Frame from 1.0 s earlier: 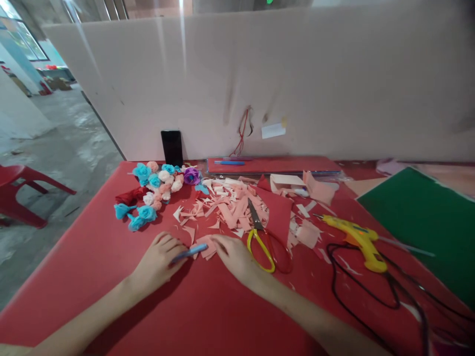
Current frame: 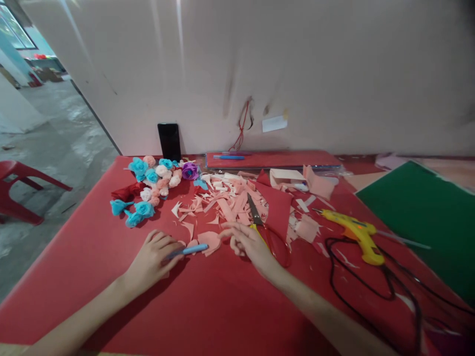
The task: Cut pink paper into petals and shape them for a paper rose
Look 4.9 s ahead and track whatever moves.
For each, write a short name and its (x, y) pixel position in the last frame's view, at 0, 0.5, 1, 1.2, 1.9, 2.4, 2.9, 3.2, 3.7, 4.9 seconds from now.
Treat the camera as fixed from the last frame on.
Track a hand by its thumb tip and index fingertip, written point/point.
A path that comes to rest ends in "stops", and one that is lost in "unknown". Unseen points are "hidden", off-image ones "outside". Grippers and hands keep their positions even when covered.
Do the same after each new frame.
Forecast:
left hand: (180, 252)/(186, 248) (194, 241)/(197, 245) (195, 246)/(199, 248) (196, 246)/(199, 247) (212, 246)/(218, 248) (252, 263)/(257, 266) (239, 255)/(240, 261) (213, 219)/(208, 222) (197, 199)/(195, 206) (209, 215)/(208, 218)
right hand: (232, 227)/(219, 227) (223, 235)/(218, 239) (230, 223)/(219, 222) (230, 221)/(220, 223) (242, 218)/(230, 224) (252, 229)/(238, 243) (256, 227)/(239, 238) (257, 223)/(244, 228) (254, 217)/(242, 225) (224, 240)/(224, 261)

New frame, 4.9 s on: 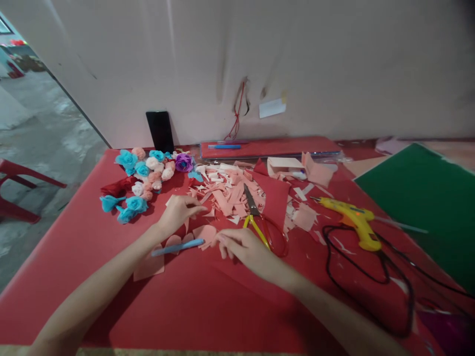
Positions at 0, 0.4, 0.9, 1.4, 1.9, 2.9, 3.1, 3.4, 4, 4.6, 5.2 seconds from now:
left hand: (203, 208)/(203, 211) (191, 200)/(201, 197) (190, 238)/(193, 240) (189, 238)/(195, 239) (190, 238)/(195, 239) (191, 236)/(194, 240) (191, 236)/(193, 241) (190, 236)/(192, 240) (187, 228)/(188, 232) (186, 234)/(190, 237) (186, 233)/(189, 237)
right hand: (218, 233)/(218, 255) (214, 245)/(209, 253) (203, 257)/(198, 255) (204, 256)/(198, 251) stops

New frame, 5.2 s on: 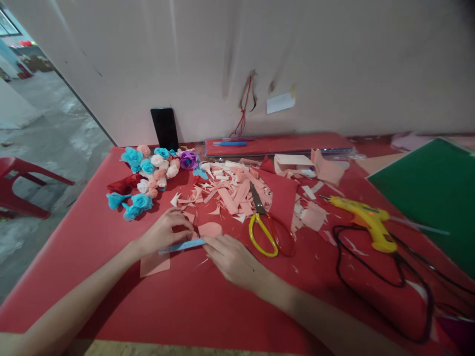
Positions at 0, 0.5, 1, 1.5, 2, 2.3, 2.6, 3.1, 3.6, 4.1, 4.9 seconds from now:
small pink paper petal: (194, 236) (193, 237) (194, 241) (221, 245) (224, 248) (225, 247) (228, 248) (229, 250) (230, 251) (231, 250) (232, 244)
left hand: (192, 231)/(194, 235) (192, 229)/(193, 232) (200, 231)/(201, 232) (219, 242)/(227, 242) (220, 245)/(227, 244) (222, 242)/(229, 244) (224, 243)/(230, 245) (224, 245)/(227, 245) (227, 245)/(232, 247) (230, 241)/(234, 243) (230, 240)/(238, 244)
right hand: (210, 253)/(202, 249) (210, 251)/(202, 248) (219, 243)/(205, 249) (241, 249)/(218, 243) (239, 254)/(224, 254) (237, 252)/(225, 257) (236, 251)/(225, 261) (234, 253)/(230, 273) (239, 256)/(224, 262) (237, 253)/(233, 274) (236, 249)/(224, 258)

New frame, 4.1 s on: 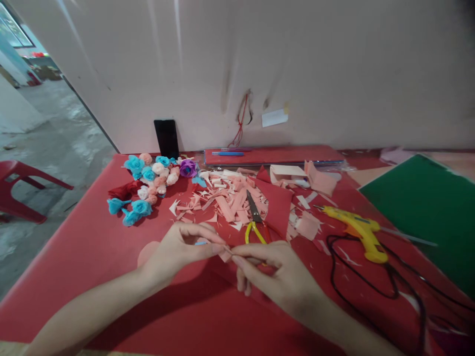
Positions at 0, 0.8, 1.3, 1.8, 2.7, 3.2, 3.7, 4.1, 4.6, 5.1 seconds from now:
left hand: (225, 247)/(228, 248) (225, 245)/(232, 249) (223, 242)/(230, 249) (227, 254)/(235, 258) (226, 251)/(229, 256) (226, 248)/(221, 256) (225, 251)/(218, 258) (224, 245)/(215, 250) (218, 250)/(216, 245) (222, 257)/(221, 258)
right hand: (231, 258)/(228, 279) (230, 254)/(219, 264) (229, 252)/(222, 266) (228, 255)/(228, 272) (228, 256)/(219, 258) (228, 252)/(231, 273) (227, 253)/(228, 268) (225, 252)/(226, 259) (223, 254)/(232, 265) (224, 261)/(231, 268)

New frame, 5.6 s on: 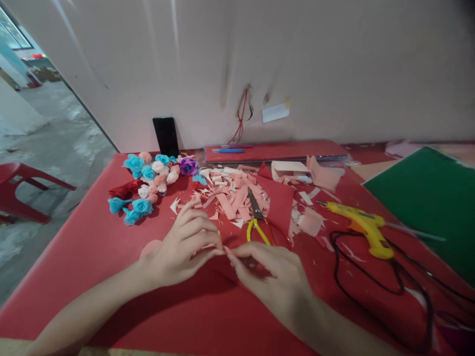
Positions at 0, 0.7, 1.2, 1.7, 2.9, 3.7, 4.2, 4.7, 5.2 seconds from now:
small pink paper petal: (226, 251) (230, 256) (228, 254) (228, 252) (230, 258) (223, 246) (225, 254) (229, 261) (228, 262)
left hand: (221, 247)/(222, 250) (230, 259)/(234, 259) (226, 253)/(227, 259) (225, 248)/(221, 255) (217, 251)/(222, 254) (212, 240)/(216, 245) (228, 260)/(231, 259) (227, 260)/(226, 265) (228, 259)/(224, 268)
right hand: (232, 252)/(229, 265) (235, 258)/(232, 272) (233, 256)/(229, 264) (236, 252)/(229, 260) (226, 261)/(236, 270) (235, 252)/(226, 253) (239, 255)/(233, 270) (230, 263)/(226, 266) (232, 263)/(228, 267)

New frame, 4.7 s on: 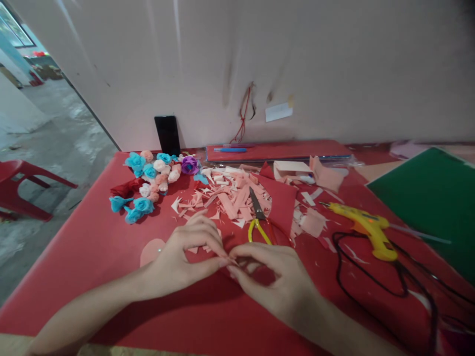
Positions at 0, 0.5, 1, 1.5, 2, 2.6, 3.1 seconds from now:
left hand: (229, 260)/(228, 265) (230, 259)/(226, 268) (227, 255)/(227, 261) (225, 263)/(229, 267) (219, 255)/(223, 262) (228, 264)/(232, 269) (229, 265)/(231, 273)
right hand: (232, 263)/(227, 266) (233, 263)/(230, 267) (241, 260)/(236, 274) (230, 273)/(240, 277) (232, 266)/(231, 281) (237, 265)/(235, 282) (231, 271)/(233, 278)

